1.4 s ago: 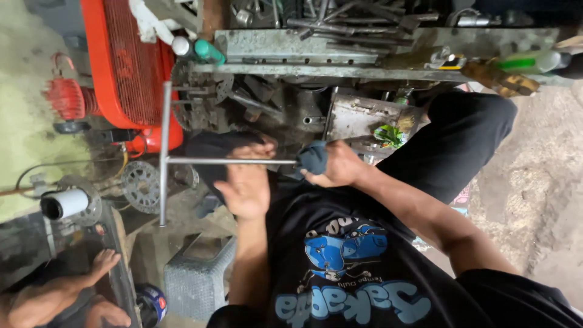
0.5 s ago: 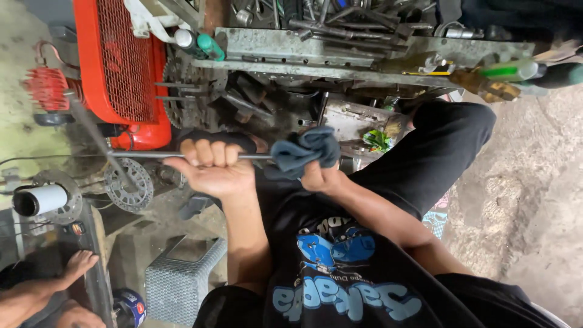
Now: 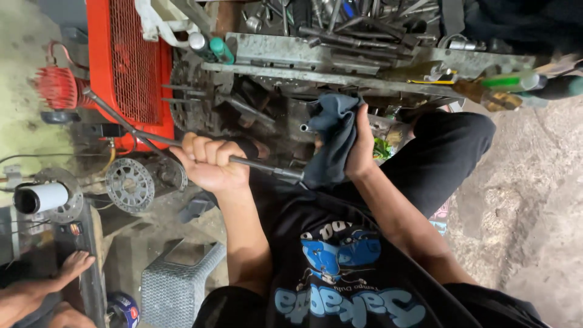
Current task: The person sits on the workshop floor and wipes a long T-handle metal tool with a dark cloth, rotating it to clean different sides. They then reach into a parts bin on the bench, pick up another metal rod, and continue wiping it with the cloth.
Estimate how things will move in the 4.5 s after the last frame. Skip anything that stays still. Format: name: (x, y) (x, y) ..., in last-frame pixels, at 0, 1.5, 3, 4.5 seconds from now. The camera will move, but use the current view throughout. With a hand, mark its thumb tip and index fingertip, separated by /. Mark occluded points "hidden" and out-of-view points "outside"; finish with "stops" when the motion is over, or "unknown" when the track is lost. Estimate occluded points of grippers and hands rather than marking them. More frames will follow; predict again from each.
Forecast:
long metal T-handle socket wrench: (214, 155) (221, 162) (222, 156) (225, 145)
dark blue-grey cloth: (332, 137) (308, 144) (307, 138) (309, 170)
left hand: (167, 143)/(192, 154) (189, 175)/(227, 165) (199, 170)/(233, 159) (195, 146)/(231, 157)
right hand: (368, 105)/(323, 113) (306, 151)/(301, 142) (307, 147)/(305, 144) (303, 150)/(291, 150)

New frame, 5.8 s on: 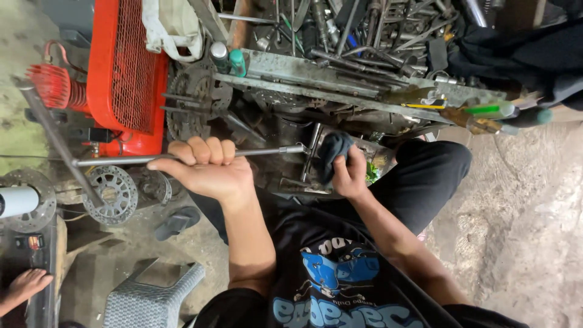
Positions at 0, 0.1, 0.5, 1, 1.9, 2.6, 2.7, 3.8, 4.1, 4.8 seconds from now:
long metal T-handle socket wrench: (191, 156) (202, 152) (223, 145) (227, 148) (202, 156) (216, 146) (216, 144) (236, 154) (244, 150) (253, 136)
dark blue-grey cloth: (332, 155) (326, 152) (322, 150) (324, 157) (316, 145) (285, 147) (285, 152) (305, 177) (301, 176) (316, 178)
left hand: (149, 167)/(191, 160) (158, 161)/(199, 157) (173, 145)/(208, 149) (179, 145)/(210, 149) (169, 169)/(206, 157) (195, 155)/(231, 150) (197, 152)/(231, 150) (213, 154)/(244, 169) (224, 153)/(249, 164) (232, 135)/(260, 152)
right hand: (332, 156)/(331, 150) (335, 150)/(326, 146) (339, 147)/(319, 140) (340, 146)/(322, 140) (335, 136)/(332, 125) (294, 165)/(291, 142) (304, 176)/(291, 154) (297, 171)/(286, 167) (295, 178)/(294, 150) (305, 164)/(293, 162)

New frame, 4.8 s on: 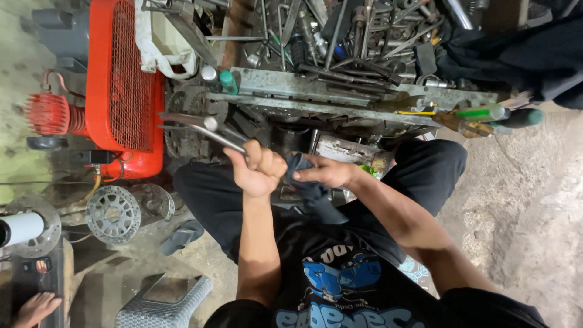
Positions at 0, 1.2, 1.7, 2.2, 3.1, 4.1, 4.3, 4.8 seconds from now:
long metal T-handle socket wrench: (244, 150) (239, 145) (212, 144) (225, 145) (234, 125) (275, 134) (284, 127) (305, 137)
dark blue-grey cloth: (310, 187) (314, 181) (316, 177) (313, 169) (289, 185) (290, 182) (284, 176) (282, 177)
left hand: (223, 151)/(252, 166) (261, 151)/(260, 142) (215, 140)/(208, 132) (229, 140)/(224, 130) (250, 134)/(247, 122) (285, 150)/(277, 128) (279, 207)/(268, 206) (297, 195)/(289, 186)
right hand: (298, 174)/(286, 172) (309, 180)/(307, 165) (315, 185)/(318, 166) (330, 148)/(323, 144) (300, 175)/(288, 150) (291, 178)/(286, 175) (290, 175)/(284, 164) (289, 175)/(280, 162)

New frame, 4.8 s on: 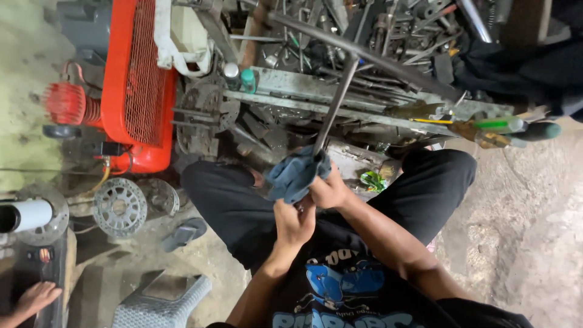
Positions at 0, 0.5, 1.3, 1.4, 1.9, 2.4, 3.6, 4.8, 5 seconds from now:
long metal T-handle socket wrench: (323, 137) (345, 146) (330, 163) (324, 164) (301, 167) (298, 185) (294, 189) (293, 183) (285, 175)
dark blue-grey cloth: (297, 175) (335, 123) (308, 156) (306, 154) (367, 158) (340, 147) (328, 152) (335, 168) (337, 178)
left hand: (309, 195)/(302, 185) (318, 176)/(308, 165) (325, 199)/(321, 200) (315, 187)/(322, 182) (294, 168)/(292, 180) (309, 186)/(298, 191) (309, 190)/(297, 194) (307, 185)/(292, 187) (289, 171)/(282, 179)
right hand: (305, 174)/(295, 160) (343, 126)/(337, 116) (325, 160)/(311, 145) (318, 155)/(311, 143) (377, 166)/(369, 153) (343, 151)/(343, 154) (327, 152)/(328, 148) (337, 179)/(341, 157) (335, 182)/(336, 165)

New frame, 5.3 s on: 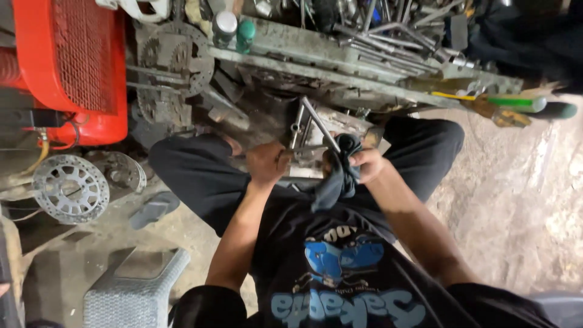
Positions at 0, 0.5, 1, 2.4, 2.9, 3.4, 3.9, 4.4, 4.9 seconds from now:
long metal T-handle socket wrench: (284, 153) (284, 150) (301, 158) hidden outside outside outside outside outside
dark blue-grey cloth: (338, 173) (336, 178) (321, 192) (335, 138) (332, 136) stops
left hand: (292, 152)/(283, 157) (281, 150)/(279, 155) (279, 156)/(285, 134) unknown
right hand: (350, 165)/(329, 147) (350, 172)/(333, 151) (321, 207)/(318, 174) (328, 140)/(330, 123) (327, 139)/(329, 121) stops

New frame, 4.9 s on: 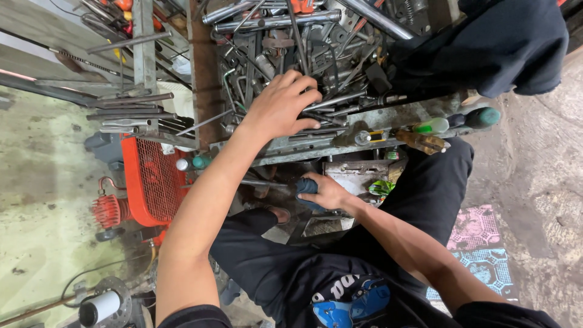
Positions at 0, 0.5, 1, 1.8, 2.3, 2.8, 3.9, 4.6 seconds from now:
long metal T-handle socket wrench: (299, 41) (315, 76) stops
dark blue-grey cloth: (307, 191) (307, 190) (311, 196) (299, 190) (300, 186) (290, 196) (316, 178) (302, 187)
left hand: (314, 127)/(315, 99) (316, 122)/(314, 101) (361, 232)/(351, 216) (335, 263)/(332, 242) (297, 196)/(291, 196) (280, 192)/(279, 186) (310, 203)/(298, 188) (267, 211)/(274, 196)
right hand: (300, 197)/(302, 180) (299, 198)/(301, 181) (303, 203)/(306, 185) (308, 179)/(300, 169) (307, 188)/(297, 167) (302, 205)/(298, 186) (327, 163)/(319, 156) (336, 150)/(319, 150)

